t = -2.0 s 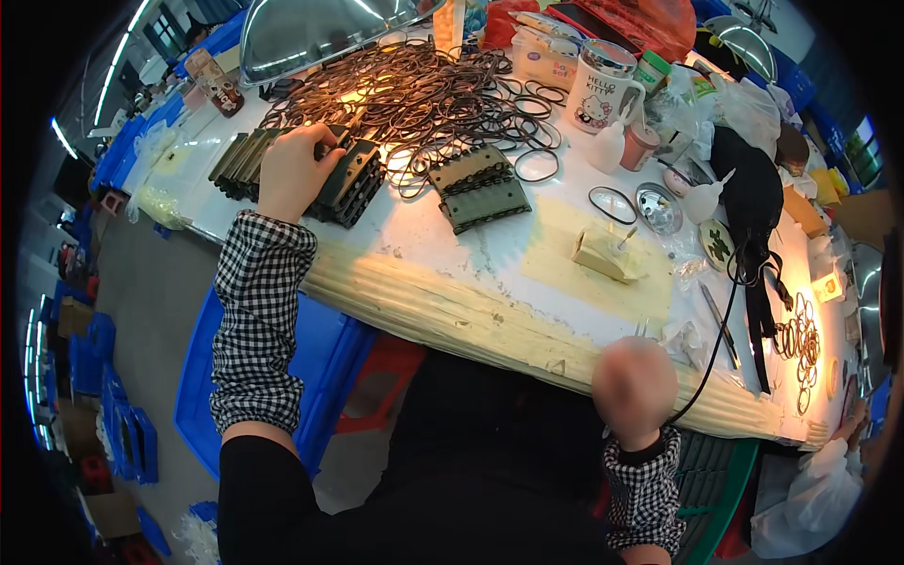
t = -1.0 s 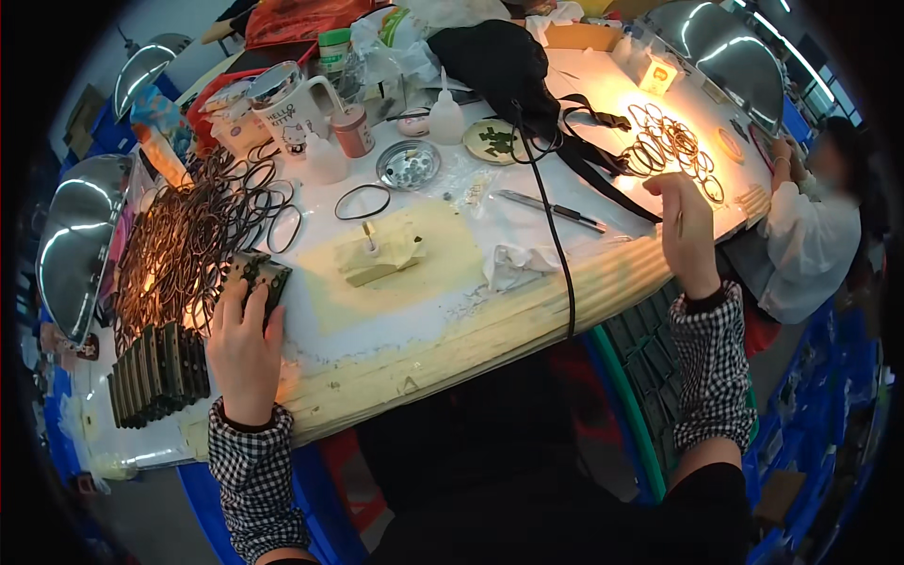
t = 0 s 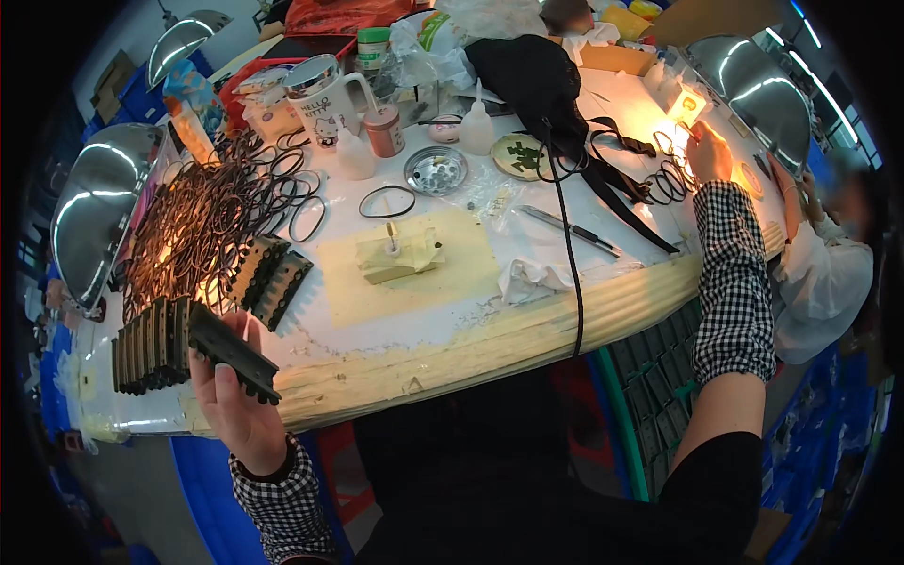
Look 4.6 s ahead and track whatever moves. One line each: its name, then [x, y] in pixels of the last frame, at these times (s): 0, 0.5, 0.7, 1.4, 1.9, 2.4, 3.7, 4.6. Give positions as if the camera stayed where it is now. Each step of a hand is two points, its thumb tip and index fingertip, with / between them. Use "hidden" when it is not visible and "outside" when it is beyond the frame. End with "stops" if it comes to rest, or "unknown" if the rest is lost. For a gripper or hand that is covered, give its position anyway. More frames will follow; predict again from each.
dark green toy tank chassis: [232, 353] [352, 349] [356, 365] [367, 379] [331, 372] [357, 390] [381, 387] [406, 393]
black rubber track loop: hidden [454, 332] [414, 342] [434, 369] [426, 353] [385, 377] [431, 389] [423, 384]
metal tweezers: hidden [560, 297] [504, 304] [498, 335] [505, 328] [464, 467] [514, 381] [480, 350]
left hand: [223, 367]/[205, 317] [367, 358]/[361, 295] [375, 370]/[373, 308] [385, 380]/[389, 326] [346, 355]/[323, 315] [384, 386]/[364, 337] [329, 365]/[378, 329] [400, 382]/[405, 349]
right hand: [691, 135]/[694, 132] [490, 300]/[487, 300] [443, 325]/[435, 331] [436, 341]/[439, 339] [438, 334]/[440, 325] [426, 398]/[404, 384] [443, 365]/[433, 356] [422, 353]/[421, 350]

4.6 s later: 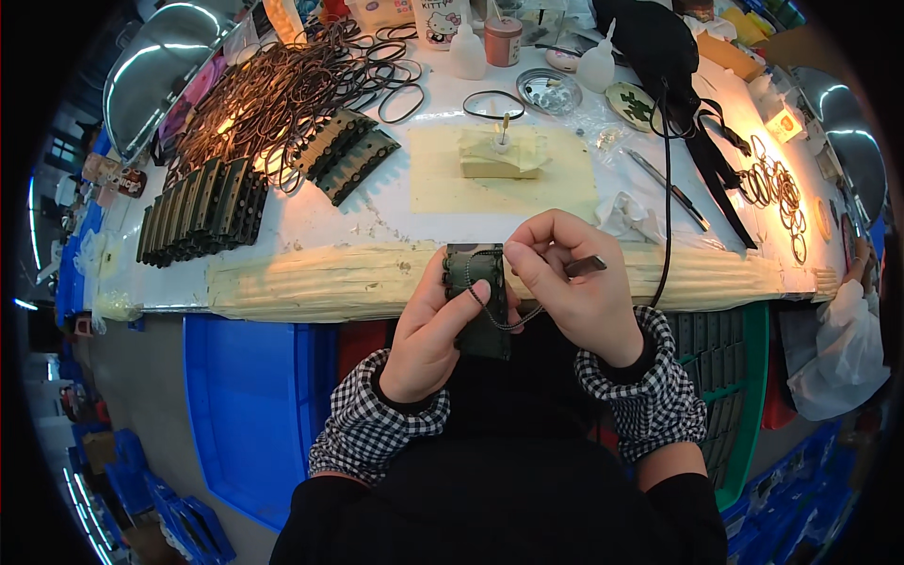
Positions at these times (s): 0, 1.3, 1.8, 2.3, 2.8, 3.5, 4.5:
dark green toy tank chassis: [477, 298] [467, 286] [453, 281] stops
black rubber track loop: [503, 291] [495, 294] [449, 280] [453, 276] [450, 278] [451, 274] [478, 272]
metal tweezers: [576, 268] [547, 265] [534, 311] [539, 306] [517, 332] [514, 348] [553, 329]
left hand: [479, 281]/[489, 251] [477, 285]/[478, 250] [425, 262]/[447, 240] [424, 262]/[448, 240] [422, 257]/[450, 241] [418, 262]/[444, 240] [471, 280]/[463, 246]
right hand: [514, 255]/[512, 253] [509, 266]/[516, 267] [486, 271]/[478, 246] [487, 270]/[480, 251] [483, 280]/[475, 256] [492, 282]/[466, 252] [480, 303]/[494, 300]

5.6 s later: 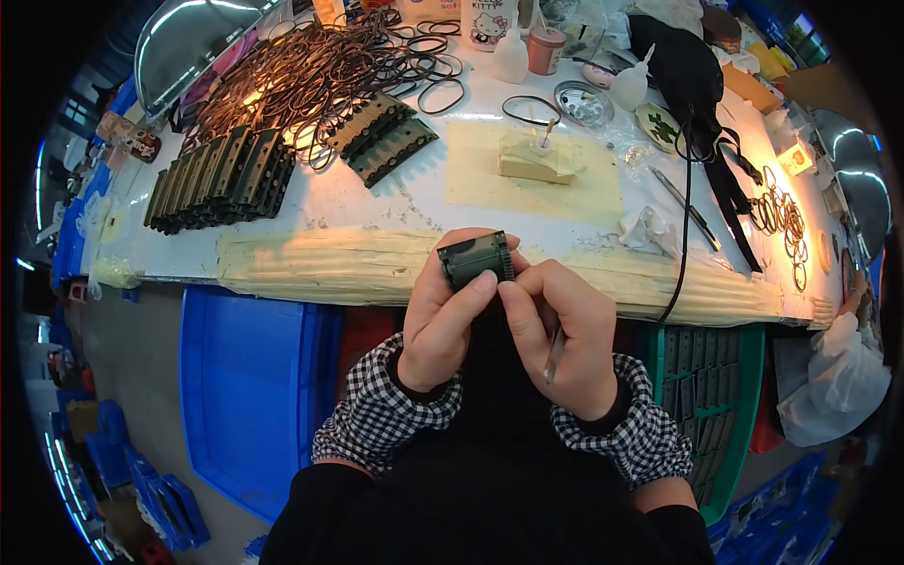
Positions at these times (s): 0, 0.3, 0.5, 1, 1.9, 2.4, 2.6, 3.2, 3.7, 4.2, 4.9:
dark green toy tank chassis: [476, 264] [461, 276] [461, 279] [460, 288] [452, 236] [448, 242] [445, 247] [448, 245] [451, 241] stops
black rubber track loop: [504, 263] [481, 278] [477, 281] [470, 293] [466, 236] [459, 242] [450, 247] [454, 245] [460, 240] [466, 241] [459, 236]
metal tweezers: [555, 349] [503, 383] [497, 390] [492, 403] [531, 356] [532, 361] [525, 370] [535, 365] [538, 350] [530, 361] [510, 354]
left hand: [483, 276]/[497, 239] [455, 265]/[490, 265] [451, 271]/[487, 270] [440, 273]/[474, 277] [422, 196]/[455, 189] [412, 197]/[446, 199] [401, 197]/[437, 209] [412, 200]/[442, 184] [419, 187]/[441, 178] [420, 187]/[449, 168] [415, 185]/[447, 167]
right hand: [505, 294]/[519, 306] [481, 312]/[494, 314] [476, 317]/[491, 317] [460, 345]/[485, 338] [507, 305]/[493, 279] [498, 308]/[489, 283] [481, 318]/[477, 293] [490, 312]/[489, 295] [494, 305]/[503, 293] [509, 313]/[505, 294] [483, 297]/[492, 288]

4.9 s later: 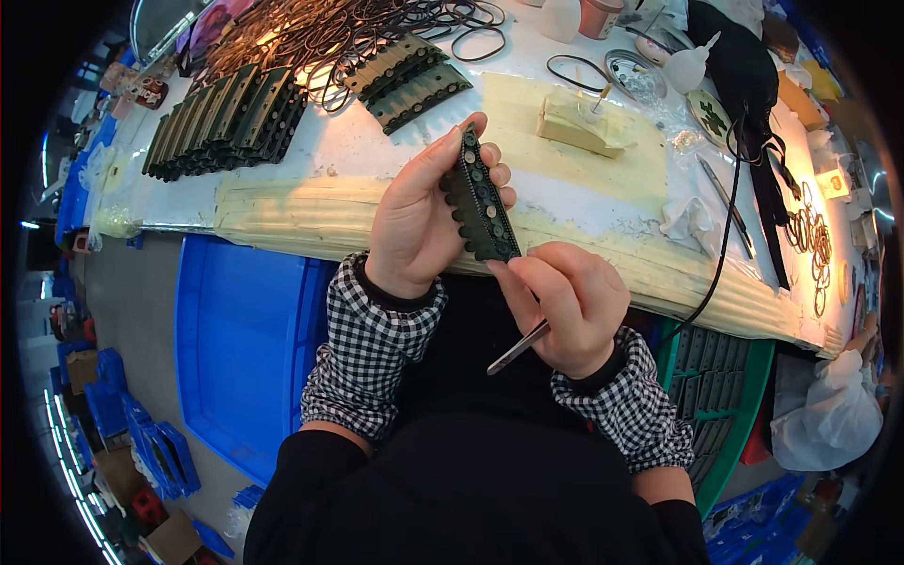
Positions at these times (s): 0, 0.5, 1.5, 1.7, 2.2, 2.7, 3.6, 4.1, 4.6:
dark green toy tank chassis: [479, 199] [476, 194] [481, 211] [484, 218] [482, 217] [466, 221] [500, 244] [485, 238] [469, 226]
black rubber track loop: [489, 198] [493, 190] [489, 208] [494, 216] [487, 217] [498, 228] [521, 254] [520, 235] [497, 237]
metal tweezers: [531, 338] [530, 324] [554, 349] [541, 355] [572, 363] [613, 325] [628, 323] [616, 305] [681, 457]
left hand: [443, 135]/[483, 119] [438, 142]/[460, 121] [440, 143]/[481, 125] [447, 151]/[486, 134] [432, 158]/[480, 142] [486, 227]/[479, 194] [490, 240]/[495, 223] [515, 255]/[504, 224] [472, 228]/[465, 201]
right hand: [508, 270]/[520, 262] [530, 255]/[538, 251] [519, 280]/[540, 256] [523, 280]/[540, 261] [526, 295]/[544, 272] [548, 278]/[558, 265] [554, 258]/[563, 260] [530, 260]/[552, 248] outside/[564, 514]

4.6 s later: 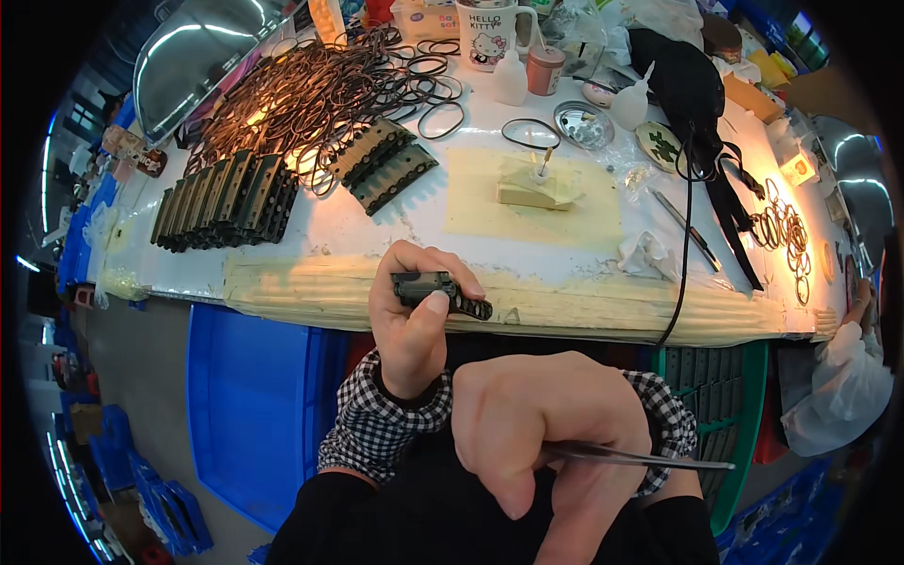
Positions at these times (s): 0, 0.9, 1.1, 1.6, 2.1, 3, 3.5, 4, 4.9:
dark green toy tank chassis: [439, 294] [492, 269] [494, 270] [497, 272] [498, 274] [495, 274] [496, 275] [485, 258] [481, 251]
black rubber track loop: [463, 299] [496, 269] [498, 270] [500, 272] [501, 273] [499, 274] [500, 275] [498, 260] [507, 244]
metal tweezers: [607, 456] [592, 175] [591, 180] [604, 218] [603, 220] [622, 224] [604, 219] [610, 193] [609, 245]
thin glue applicator needle: [545, 158] [545, 158] [544, 160] [517, 185] [513, 190] [549, 160] [517, 189] [552, 152] [523, 211]
left hand: [441, 296]/[435, 272] [453, 220]/[477, 221] [460, 221]/[485, 223] [460, 226]/[520, 211] [462, 228]/[516, 211] [464, 220]/[489, 227] [460, 228]/[523, 208] [473, 229]/[488, 219] [502, 263]/[481, 222]
right hand: outside/[508, 502] [563, 159]/[569, 146] [560, 165]/[563, 156] [552, 172]/[538, 183] [545, 175]/[530, 185] [569, 163]/[573, 156] [543, 171]/[533, 177] [569, 147]/[573, 147] [555, 185]/[551, 188]

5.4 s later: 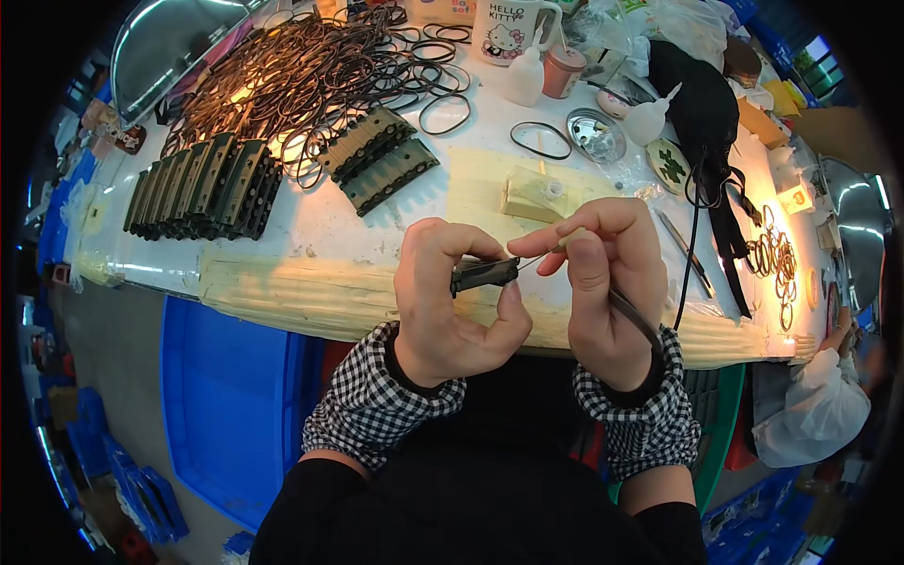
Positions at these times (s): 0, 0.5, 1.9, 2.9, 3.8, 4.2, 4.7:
dark green toy tank chassis: [484, 274] [474, 277] [462, 286] [462, 301] [421, 287] [371, 281] [336, 278]
black rubber track loop: [511, 270] [494, 282] [494, 280] [466, 301] [434, 277] [385, 275] [342, 276]
metal tweezers: [621, 305] [575, 222] [591, 317] [599, 335] [484, 379] [488, 365] [301, 94]
thin glue applicator needle: [544, 254] [558, 179] [554, 175] hidden hidden hidden hidden
left hand: [503, 287]/[489, 248] [466, 262]/[474, 229] [493, 290]/[474, 261] [410, 264]/[442, 241] [375, 245]/[391, 227] [335, 246]/[346, 223] [302, 256]/[320, 235]
right hand: [578, 233]/[568, 227] [570, 180]/[576, 173] [513, 297]/[519, 289] [525, 297]/[545, 307] [453, 325]/[477, 298] [437, 322]/[448, 278] [317, 76]/[311, 75]

